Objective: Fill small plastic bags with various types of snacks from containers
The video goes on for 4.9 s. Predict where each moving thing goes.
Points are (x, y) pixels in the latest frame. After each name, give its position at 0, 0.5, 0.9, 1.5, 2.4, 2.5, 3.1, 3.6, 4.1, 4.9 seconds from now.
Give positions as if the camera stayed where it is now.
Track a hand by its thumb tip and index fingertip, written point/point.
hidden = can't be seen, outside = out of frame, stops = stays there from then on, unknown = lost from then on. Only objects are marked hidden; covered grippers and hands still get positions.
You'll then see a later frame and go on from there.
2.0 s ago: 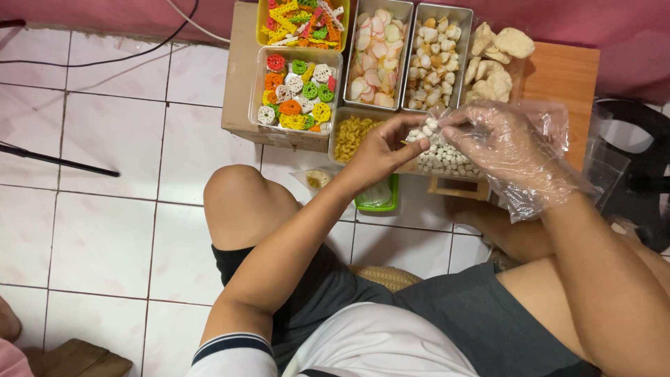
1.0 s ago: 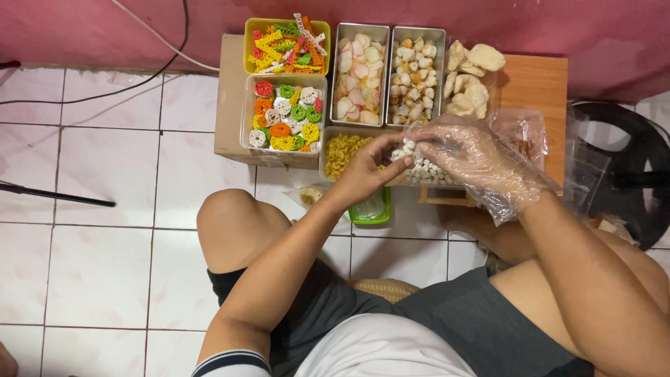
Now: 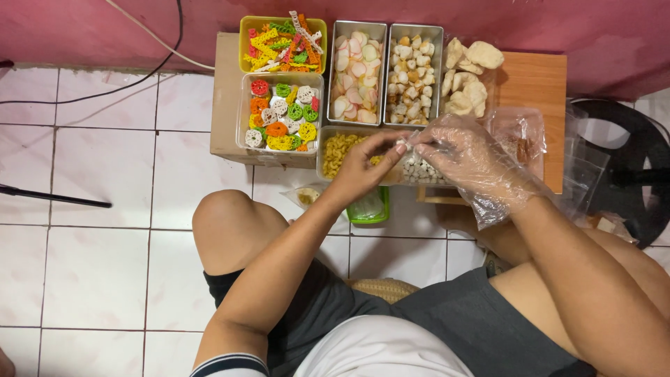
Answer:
small clear bag of white puffs: (406, 153) (406, 153) (389, 153) (333, 198) (311, 195) hidden hidden hidden hidden hidden
small seasoning sachet: hidden hidden hidden hidden hidden hidden hidden hidden (543, 127) (296, 201)
left hand: (404, 152)/(408, 134) (395, 141)/(397, 133) (383, 141)/(383, 137) (272, 109)/(279, 103) (251, 105)/(247, 113) (253, 104)/(244, 122) (163, 114)/(167, 122) (217, 131)/(218, 136) (280, 154)/(275, 155) (262, 160)/(261, 160)
right hand: (417, 148)/(418, 143) (415, 150)/(418, 133) (401, 143)/(404, 142) (348, 197)/(352, 191) (315, 205)/(312, 199) (323, 199)/(327, 195) (536, 143)/(538, 135) (510, 159)/(505, 145) (547, 132)/(551, 124) (305, 205)/(298, 197)

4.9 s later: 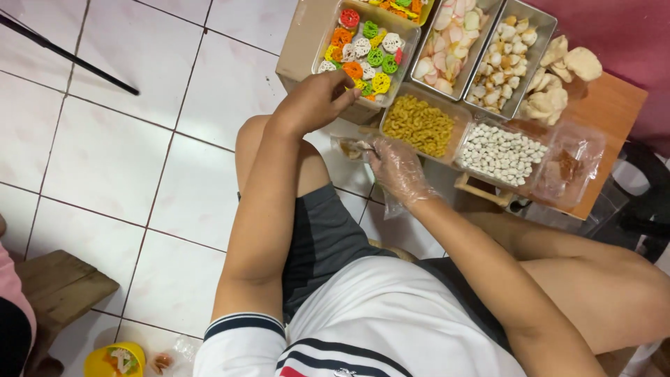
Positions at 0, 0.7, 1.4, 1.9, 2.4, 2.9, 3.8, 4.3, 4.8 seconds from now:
clear zip pouch of mixed snacks: (350, 148) (350, 148) (350, 148) (350, 148) (350, 148) (350, 148) (410, 153) (454, 153) (475, 157)
small seasoning sachet: hidden hidden (571, 161) (573, 167) (435, 153) (365, 159) hidden hidden hidden
left hand: (356, 94)/(350, 94) (260, 53)/(267, 59) (277, 86)/(270, 88) (280, 80)/(275, 83) (290, 87)/(279, 89) (283, 88)/(273, 94) (407, 141)/(419, 127) (461, 107)/(464, 106) (490, 117)/(482, 121)
right hand: (371, 154)/(367, 144) (628, 148)/(633, 150) (565, 168)/(567, 158) (594, 156)/(581, 162) (432, 162)/(431, 153) (368, 161)/(366, 148) (492, 137)/(492, 131) (548, 150)/(564, 138) (573, 149)/(573, 164)

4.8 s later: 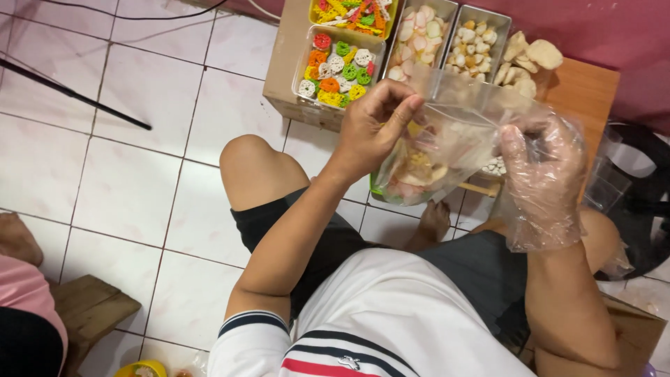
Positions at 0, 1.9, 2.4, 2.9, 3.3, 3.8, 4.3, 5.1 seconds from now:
clear zip pouch of mixed snacks: (434, 145) (544, 314) (558, 312) (558, 312) (558, 312) (558, 312) (558, 312) hidden
empty clear zip pouch: hidden (613, 191) (613, 191) (613, 191) (613, 191) (595, 204) outside (408, 150)
right hand: (505, 124)/(509, 138) (516, 319)/(514, 324) (551, 328)/(539, 334) (625, 258)/(635, 260) (568, 201)/(597, 216) (583, 247)/(594, 246) outside (456, 140)/(448, 136)

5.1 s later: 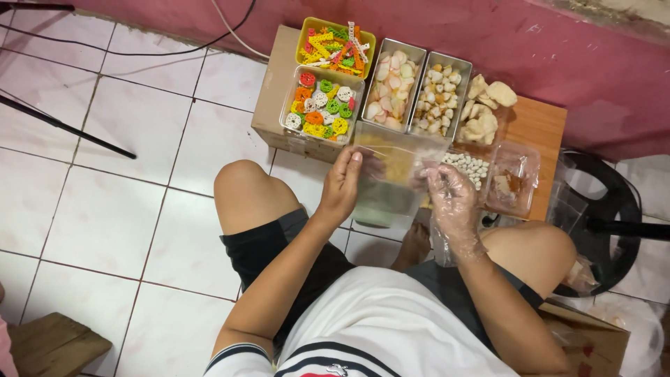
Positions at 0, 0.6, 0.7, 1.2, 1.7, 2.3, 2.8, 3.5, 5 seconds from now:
empty clear zip pouch: (389, 178) (388, 170) (391, 171) (412, 191) (413, 202) (397, 149) (421, 151) (433, 163) (440, 203)
left hand: (362, 153)/(377, 152) (412, 207)/(343, 135) (410, 204)/(348, 131) (407, 205)/(393, 145) (417, 228)/(456, 203) (449, 175)/(402, 145) (463, 180)/(422, 158) (385, 142)/(372, 111) (396, 120)/(419, 123)
right hand: (432, 169)/(425, 165) (403, 198)/(404, 196) (405, 204)/(404, 200) (442, 200)/(428, 189) (442, 215)/(422, 201) (436, 171)/(428, 157) (434, 170)/(429, 154) (398, 158)/(394, 119) (381, 180)/(378, 146)

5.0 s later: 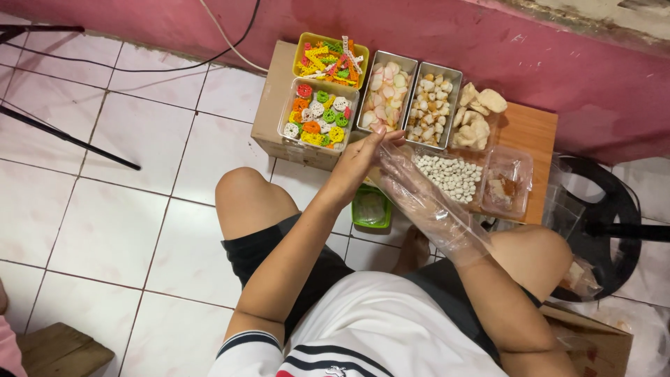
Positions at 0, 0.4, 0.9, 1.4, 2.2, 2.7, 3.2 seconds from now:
empty clear zip pouch: (429, 204) (421, 220) (401, 243) (401, 246) (407, 221) (404, 223) (408, 229)
left hand: (385, 127)/(409, 129) (373, 148)/(398, 156) (354, 184)/(379, 187) (351, 190)/(375, 189) (343, 206)/(363, 172) (344, 192)/(363, 168) (348, 189)/(361, 169)
right hand: (374, 184)/(371, 153) (368, 206)/(361, 174) (354, 232)/(348, 195) (366, 236)/(363, 217) (404, 208)/(378, 188) (401, 202)/(378, 177) (382, 216)/(373, 180)

